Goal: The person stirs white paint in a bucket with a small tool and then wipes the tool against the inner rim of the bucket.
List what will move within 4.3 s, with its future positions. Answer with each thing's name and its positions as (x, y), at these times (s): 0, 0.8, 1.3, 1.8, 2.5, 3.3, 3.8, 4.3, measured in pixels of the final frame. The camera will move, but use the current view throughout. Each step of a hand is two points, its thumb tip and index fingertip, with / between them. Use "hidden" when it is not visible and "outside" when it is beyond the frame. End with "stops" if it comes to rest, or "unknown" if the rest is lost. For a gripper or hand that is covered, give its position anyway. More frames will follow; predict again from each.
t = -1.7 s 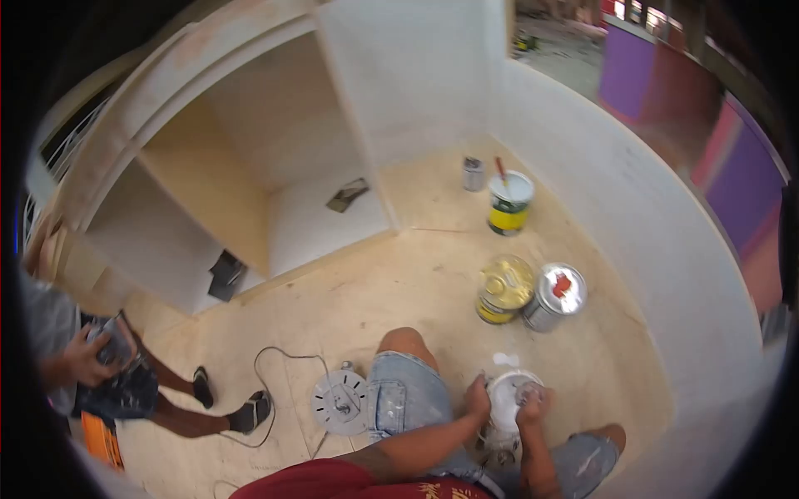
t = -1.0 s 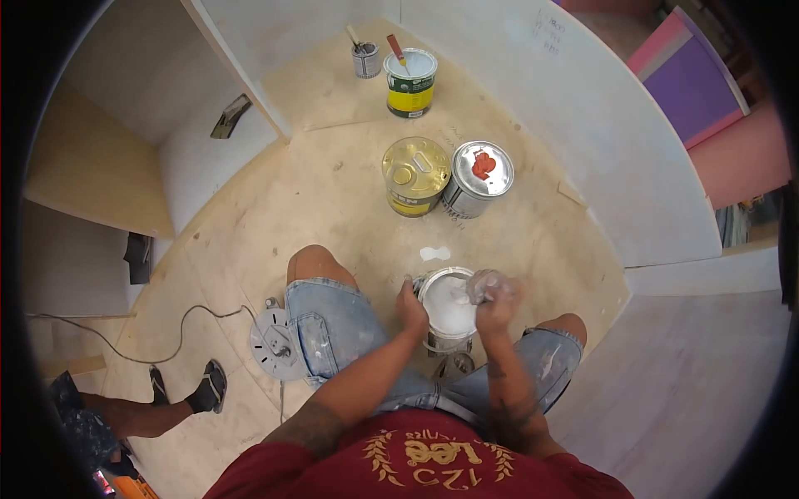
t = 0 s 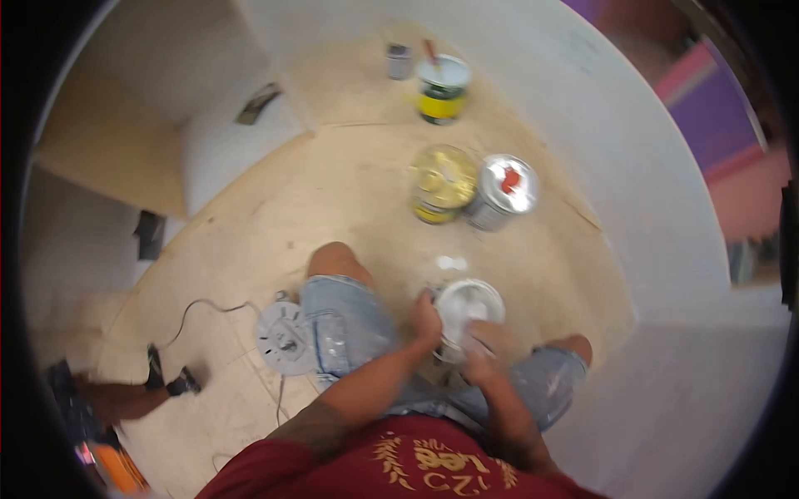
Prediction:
wooden stirring stick: (476, 339) (483, 327) (485, 328) (485, 310) (495, 317) (494, 318) (484, 315) (505, 323)
right hand: (464, 336)/(466, 337) (490, 304)/(486, 313) (501, 310)/(489, 320) (486, 307)/(492, 301) (504, 319)/(494, 317) (500, 319)/(494, 317) (487, 310)/(488, 319) (511, 306)/(502, 316)

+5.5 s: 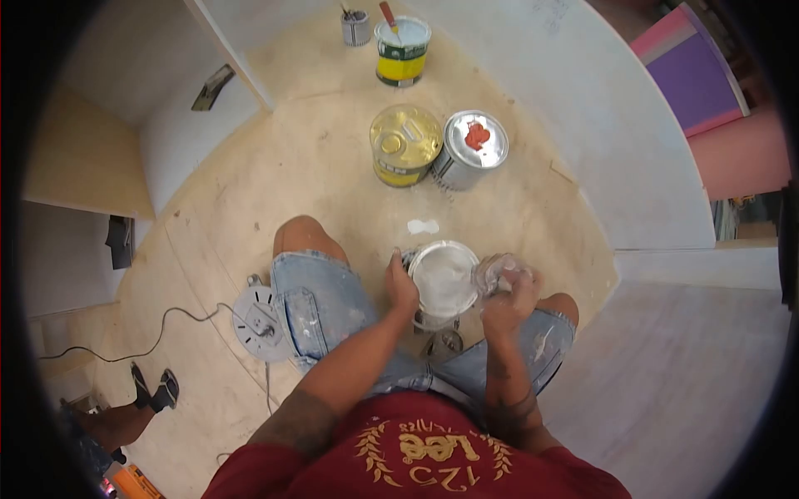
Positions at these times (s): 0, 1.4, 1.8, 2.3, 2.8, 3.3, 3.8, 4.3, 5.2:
wooden stirring stick: (492, 278) (459, 276) (451, 284) (458, 274) (467, 277) (465, 264) (470, 258) (487, 276) (497, 284)
left hand: (395, 249)/(413, 252) (395, 247)/(409, 249) (396, 252)/(407, 253) (397, 252)/(409, 255) (477, 302)/(473, 261) (479, 271)/(477, 270) (472, 244)/(466, 261) (491, 258)/(480, 279) (503, 272)/(488, 287)
right hand: (493, 267)/(486, 276) (471, 263)/(463, 273) (453, 274)/(450, 282) (466, 264)/(455, 272) (506, 250)/(505, 232) (518, 212)/(511, 214) (526, 217)/(518, 219) (522, 221)/(515, 224) (516, 226)/(511, 229)

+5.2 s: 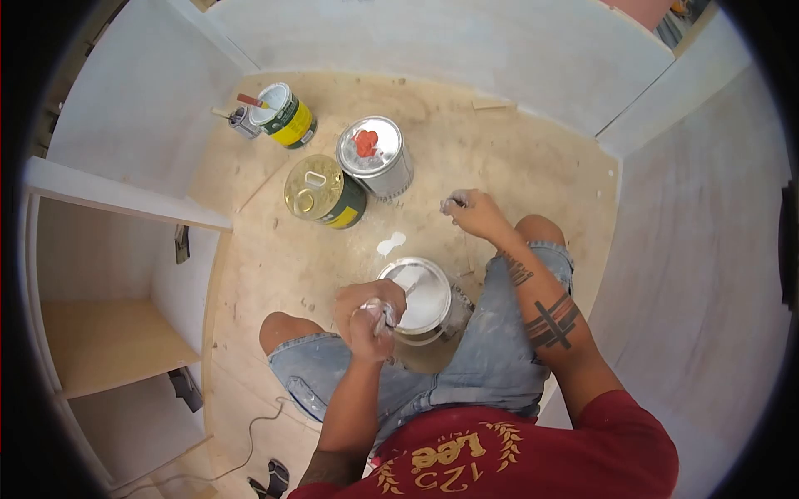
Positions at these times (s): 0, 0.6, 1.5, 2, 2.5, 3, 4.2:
wooden stirring stick: (385, 312) (404, 307) (412, 305) (383, 321) (392, 299) (402, 302) (394, 303)
left hand: (373, 302)/(386, 315) (404, 305)/(406, 312) (413, 296)/(415, 308) (383, 305)/(390, 320) (388, 289)/(398, 308) (398, 299)/(404, 310) (386, 290)/(397, 304)
right hand: (446, 203)/(449, 206) (441, 203)/(443, 204) (442, 205)/(444, 207) (446, 203)/(450, 205) (433, 213)/(438, 214) (436, 209)/(441, 211) (434, 220)/(439, 218)

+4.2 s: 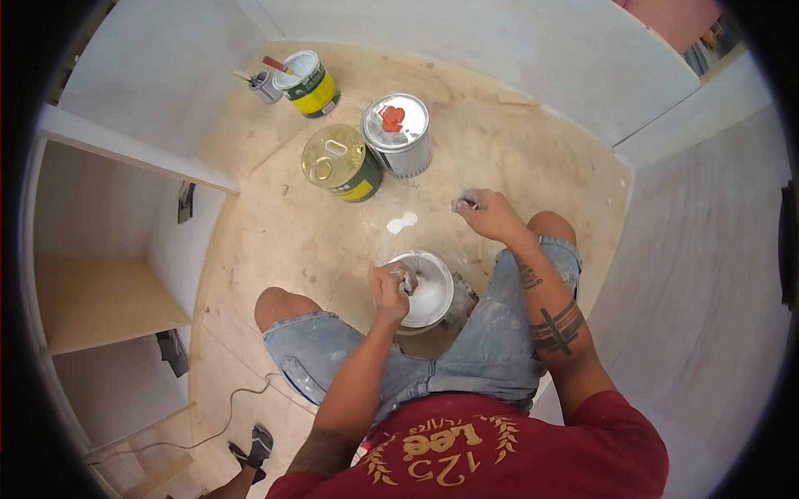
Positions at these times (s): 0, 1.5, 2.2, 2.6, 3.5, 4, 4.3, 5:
wooden stirring stick: (407, 282) (403, 273) (405, 271) (387, 267) (379, 293) stops
left hand: (400, 267)/(409, 284) (395, 256)/(405, 279) (397, 253)/(408, 278) (368, 245)/(388, 272) (360, 280)/(380, 290) stops
right hand: (456, 203)/(460, 202) (458, 198)/(463, 198) (452, 209)/(455, 207) (454, 204)/(457, 204) (447, 267)/(416, 258) (457, 265)/(430, 259) (476, 288)/(447, 272) (470, 309)/(448, 295)

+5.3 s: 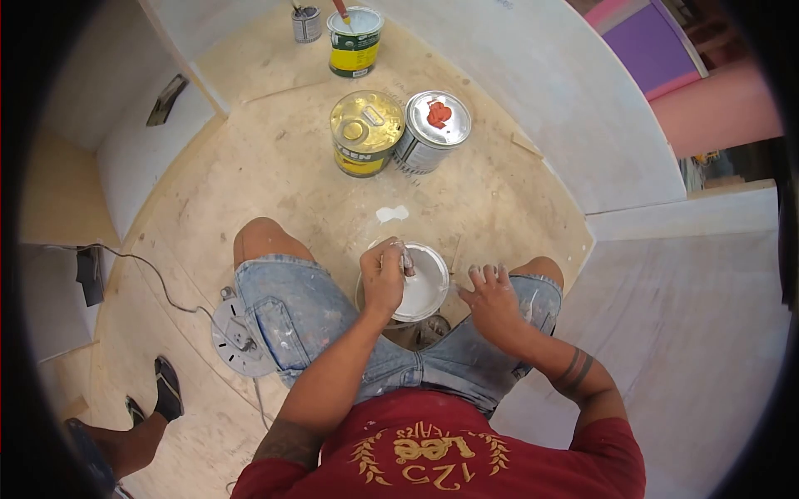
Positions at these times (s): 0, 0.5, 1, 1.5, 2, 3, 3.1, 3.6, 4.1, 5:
wooden stirring stick: (407, 260) (407, 260) (404, 261) (408, 261) (407, 262) (427, 261) (438, 262) (455, 237) (441, 213) (420, 226)
open metal bucket of white paint: (409, 286) (409, 286) (409, 286) (409, 286) (409, 286) (409, 286) (409, 286) (408, 281) (401, 256) (402, 250)
right hand: (475, 298)/(457, 283) (460, 317)/(443, 300) (452, 323)/(440, 296) (453, 325)/(437, 306) (469, 327)/(467, 306) (414, 271)/(412, 246) (422, 264)/(423, 252) (441, 232)/(440, 237) (425, 211)/(424, 214) (432, 209)/(420, 228)

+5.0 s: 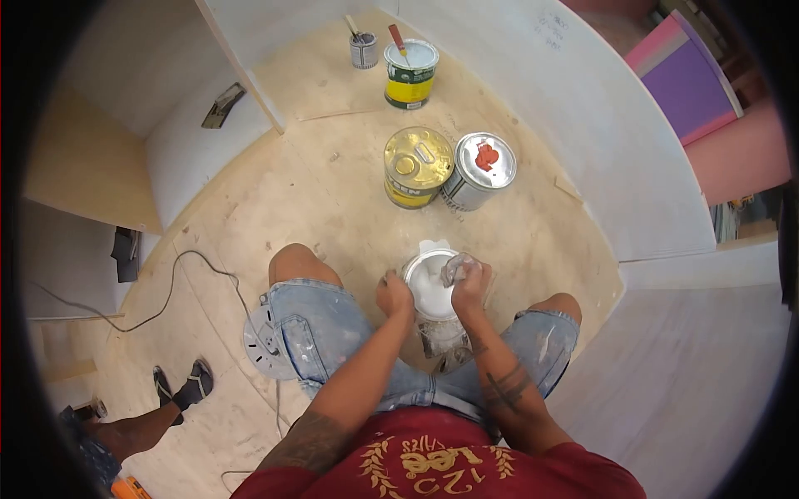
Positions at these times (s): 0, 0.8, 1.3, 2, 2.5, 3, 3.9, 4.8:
wooden stirring stick: (454, 271) (451, 287) (470, 307) (403, 350) (419, 315) (423, 302) (478, 302) (448, 313)
right hand: (468, 256)/(455, 272) (460, 274)/(451, 288) (482, 297)/(467, 315) (397, 335)/(399, 338) (410, 306)/(415, 310) (411, 294)/(415, 299) (492, 280)/(474, 299) (443, 315)/(440, 314)

